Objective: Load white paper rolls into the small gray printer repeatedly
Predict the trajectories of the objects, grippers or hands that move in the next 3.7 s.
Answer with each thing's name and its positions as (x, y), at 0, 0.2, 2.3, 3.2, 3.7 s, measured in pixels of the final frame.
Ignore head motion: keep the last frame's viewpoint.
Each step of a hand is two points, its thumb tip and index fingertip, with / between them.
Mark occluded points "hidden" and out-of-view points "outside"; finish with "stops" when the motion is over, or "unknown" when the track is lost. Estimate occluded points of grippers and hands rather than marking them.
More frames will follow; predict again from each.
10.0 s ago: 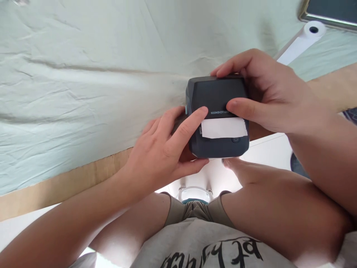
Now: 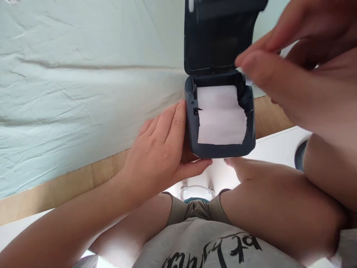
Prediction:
white paper roll with wide black core: hidden hidden (266, 57) (267, 43) (304, 37)
white paper roll with narrow core: (219, 103) (219, 103) outside stops
right hand: (230, 57)/(226, 61) (220, 82)/(217, 83) (241, 81)/(234, 37) (241, 70)/(269, 24) (294, 51)/(296, 25)

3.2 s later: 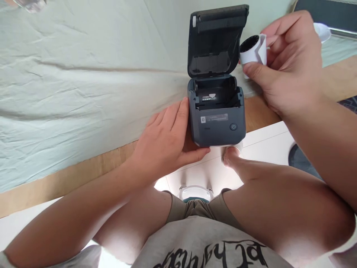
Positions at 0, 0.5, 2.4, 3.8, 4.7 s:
white paper roll with wide black core: (254, 54) (277, 50) (219, 107) (220, 118) (220, 118)
left hand: (203, 145)/(191, 101) (204, 147)/(192, 101) (198, 141)/(212, 131) (205, 147)/(199, 96) (207, 146)/(199, 99)
right hand: (233, 74)/(254, 39) (268, 60)/(271, 41) unknown

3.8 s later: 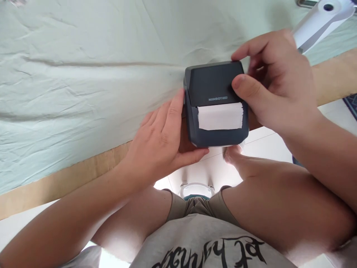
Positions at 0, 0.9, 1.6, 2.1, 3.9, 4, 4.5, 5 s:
left hand: (204, 147)/(196, 91) (206, 146)/(197, 95) (206, 146)/(197, 99) (206, 147)/(195, 97) (203, 145)/(189, 96) stops
right hand: (227, 77)/(220, 66) (215, 76)/(225, 65) unknown

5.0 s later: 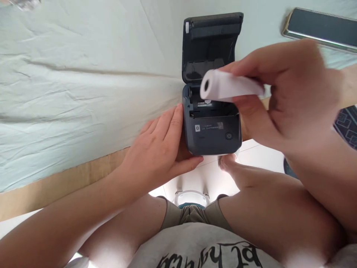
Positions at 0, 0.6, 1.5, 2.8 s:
white paper roll with narrow core: hidden (208, 109) (216, 129) (213, 127)
left hand: (197, 154)/(187, 106) (196, 152)/(196, 101) (188, 145)/(207, 143) (195, 150)/(192, 106)
right hand: (224, 94)/(215, 83) (221, 108)/(218, 117) (279, 55)/(250, 3) (237, 94)/(254, 121)

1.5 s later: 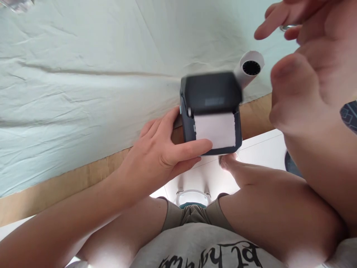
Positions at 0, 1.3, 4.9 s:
white paper roll with narrow core: (215, 129) (211, 126) (280, 56)
left hand: (187, 146)/(207, 142) (194, 150)/(190, 106) (199, 153)/(192, 107)
right hand: (278, 50)/outside (235, 92)/(253, 120) (254, 68)/(267, 56)

